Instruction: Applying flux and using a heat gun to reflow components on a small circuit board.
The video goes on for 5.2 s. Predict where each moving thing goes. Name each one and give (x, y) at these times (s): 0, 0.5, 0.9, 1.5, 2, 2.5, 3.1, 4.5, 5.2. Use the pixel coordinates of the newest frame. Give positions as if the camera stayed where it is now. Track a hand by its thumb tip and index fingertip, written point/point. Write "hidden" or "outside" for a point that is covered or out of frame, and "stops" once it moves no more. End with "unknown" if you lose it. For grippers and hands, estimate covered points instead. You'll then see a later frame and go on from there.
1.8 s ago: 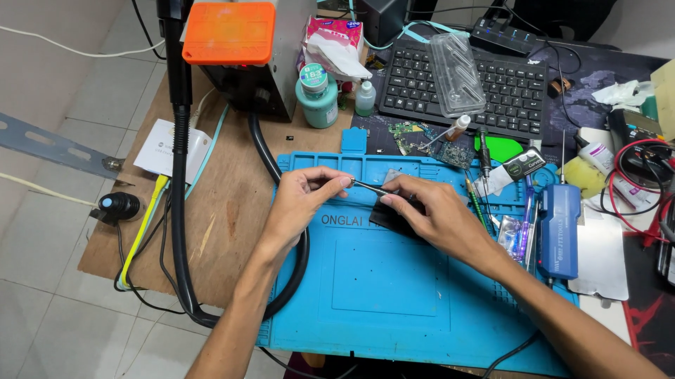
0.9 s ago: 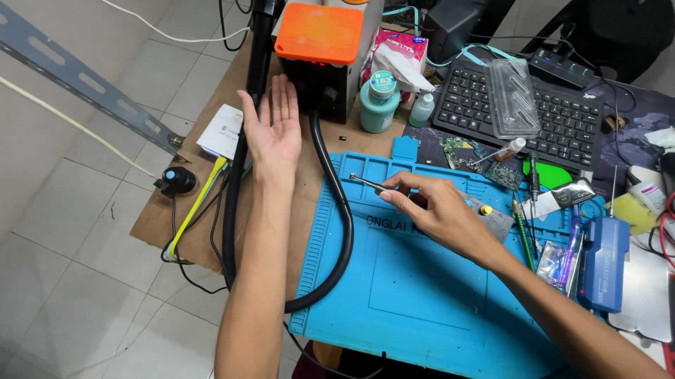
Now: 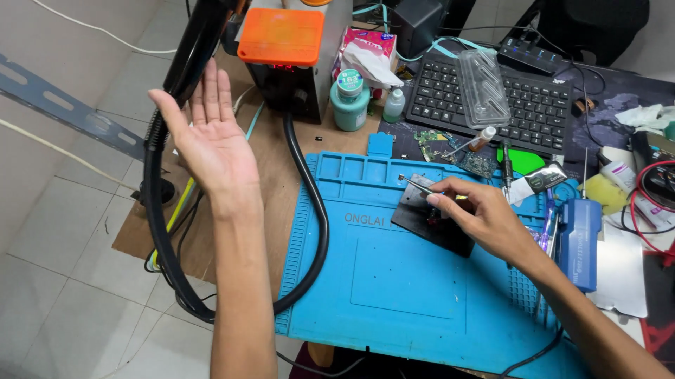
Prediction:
black hot air gun with hose: (194, 51) (392, 108) (415, 110) (398, 111) (392, 109) (426, 140) (405, 147) (427, 184) (443, 178)
metal tweezers: (422, 187) (488, 194) (481, 201) (466, 206) (480, 217) (489, 191) (435, 176) (440, 205) (541, 194)
tiny metal component: (402, 177) (468, 179) (460, 187) (443, 195) hidden hidden hidden hidden hidden
left hand: (152, 100)/(185, 70) (283, 106)/(318, 101) (359, 99)/(359, 98) (337, 105)/(343, 94) (328, 105)/(333, 98) (381, 127)/(387, 108) (405, 266)/(420, 248) (415, 218)/(401, 164) (408, 164)/(407, 155)
right hand: (432, 200)/(426, 201) (500, 207)/(491, 202) (491, 213)/(480, 212) (479, 218)/(472, 211) (480, 227)/(480, 217) (461, 183)/(477, 155) (429, 159)/(438, 136) (443, 199)/(444, 169) (510, 193)/(518, 188)

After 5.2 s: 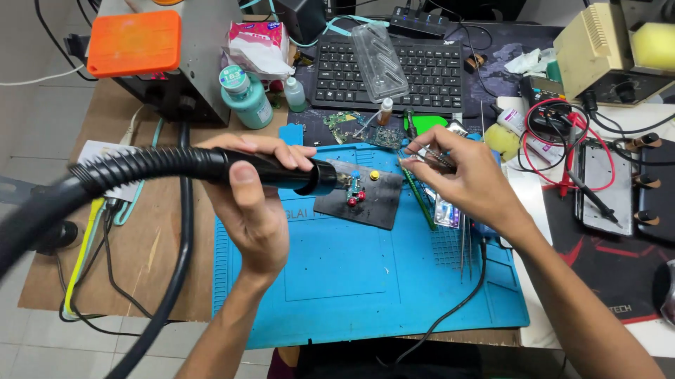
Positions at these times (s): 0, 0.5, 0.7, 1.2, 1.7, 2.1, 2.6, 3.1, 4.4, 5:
black hot air gun with hose: (272, 172) (329, 99) (324, 101) (325, 109) (323, 103) (326, 101) (328, 105) (329, 108) (301, 89) (300, 89)
metal tweezers: (430, 160) (406, 178) (401, 189) (391, 188) (390, 188) (394, 192) (394, 195) (395, 194) (411, 180) (390, 194)
left hand: (242, 163)/(251, 153) (376, 70)/(353, 125) (366, 67)/(340, 118) (368, 77)/(337, 125) (369, 74)/(337, 120) (370, 74)/(341, 123) (375, 75)/(341, 123) (377, 79)/(343, 125) (350, 59)/(324, 110) (350, 58)/(323, 110)
right hand: (403, 165)/(411, 158) (408, 187)/(393, 168) (405, 198)/(392, 185) (410, 202)/(400, 184) (406, 201)/(397, 180) (409, 204)/(402, 185) (411, 205)/(403, 188) (414, 201)/(402, 185) (406, 212)/(424, 188) (394, 228)/(374, 168)

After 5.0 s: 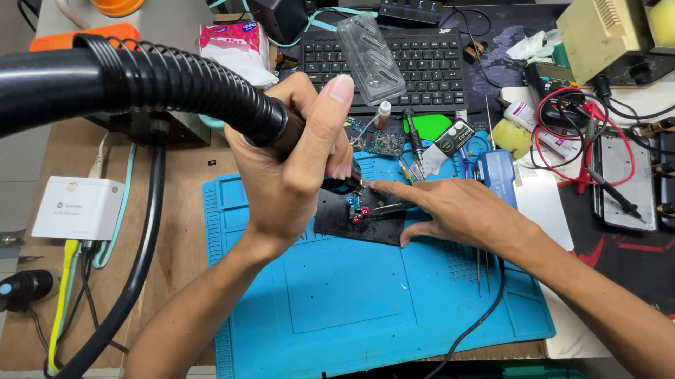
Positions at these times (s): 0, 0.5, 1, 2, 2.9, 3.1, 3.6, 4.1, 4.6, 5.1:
black hot air gun with hose: (287, 132) (305, 141) (317, 144) (320, 144) (322, 144) (320, 143) (326, 144) (348, 159) (360, 166) (359, 168)
metal tweezers: (394, 207) (406, 207) (416, 203) (407, 203) (393, 204) (391, 204) (391, 204) (395, 206) (399, 202) (415, 190)
left hand: (349, 88)/(319, 153) (362, 98)/(329, 159) (375, 105)/(339, 166) (376, 107)/(331, 162) (378, 106)/(335, 160) (375, 106)/(332, 160) (381, 104)/(341, 162) (401, 125)/(354, 169) (413, 135)/(363, 172) (412, 135)/(362, 175)
right hand: (401, 244)/(374, 181) (403, 242)/(397, 185) (427, 213)/(425, 200) (418, 205)/(413, 200) (399, 210)/(399, 207) (398, 210)/(400, 207) (402, 209)/(400, 213) (407, 213)/(404, 215) (410, 207)/(409, 211) (429, 198)/(425, 197)

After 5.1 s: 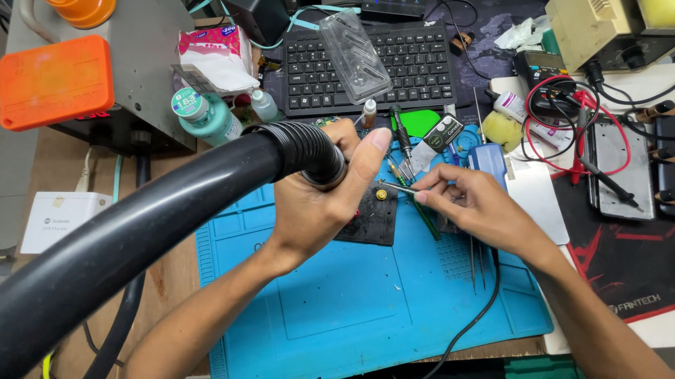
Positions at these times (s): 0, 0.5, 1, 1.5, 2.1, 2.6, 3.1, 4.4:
metal tweezers: (403, 188) (402, 193) (406, 195) (400, 203) stops
tiny metal component: (380, 182) (379, 186) (383, 188) (374, 196) stops
right hand: (417, 196)/(413, 195) (414, 198)/(416, 205) (417, 200)/(422, 207) (409, 207)/(410, 213) stops

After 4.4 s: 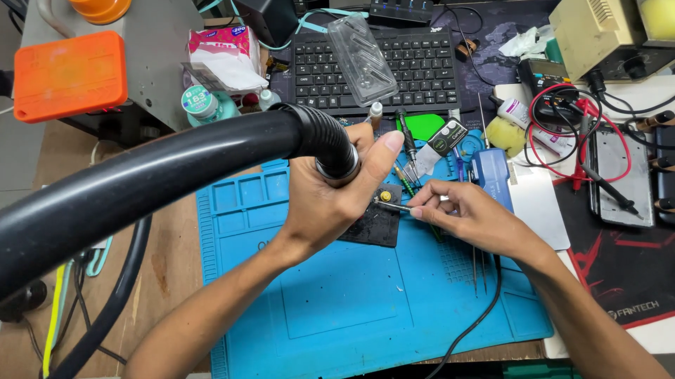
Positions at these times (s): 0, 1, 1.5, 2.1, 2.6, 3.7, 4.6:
left hand: (398, 138)/(343, 179) (397, 141)/(351, 183) (384, 133)/(338, 179) (386, 136)/(336, 181) (381, 126)/(332, 175) (384, 131)/(335, 175) (391, 136)/(342, 178)

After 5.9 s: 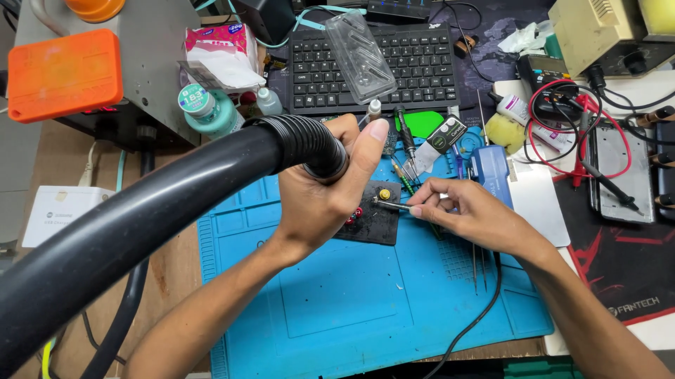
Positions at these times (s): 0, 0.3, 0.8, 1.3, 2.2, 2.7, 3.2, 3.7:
metal tweezers: (399, 205) (399, 205) (399, 205) (399, 205) (399, 205) (385, 194) (401, 188) (408, 192)
tiny metal component: (376, 199) (375, 199) (376, 198) (376, 199) (373, 198) (375, 191) (377, 185) (385, 187)
right hand: (411, 209)/(412, 214) (410, 209)/(413, 215) (411, 209)/(411, 213) (411, 209)/(411, 213) (410, 208)/(412, 214) (396, 197)/(397, 198) (416, 192)/(417, 194) (419, 194)/(422, 201)

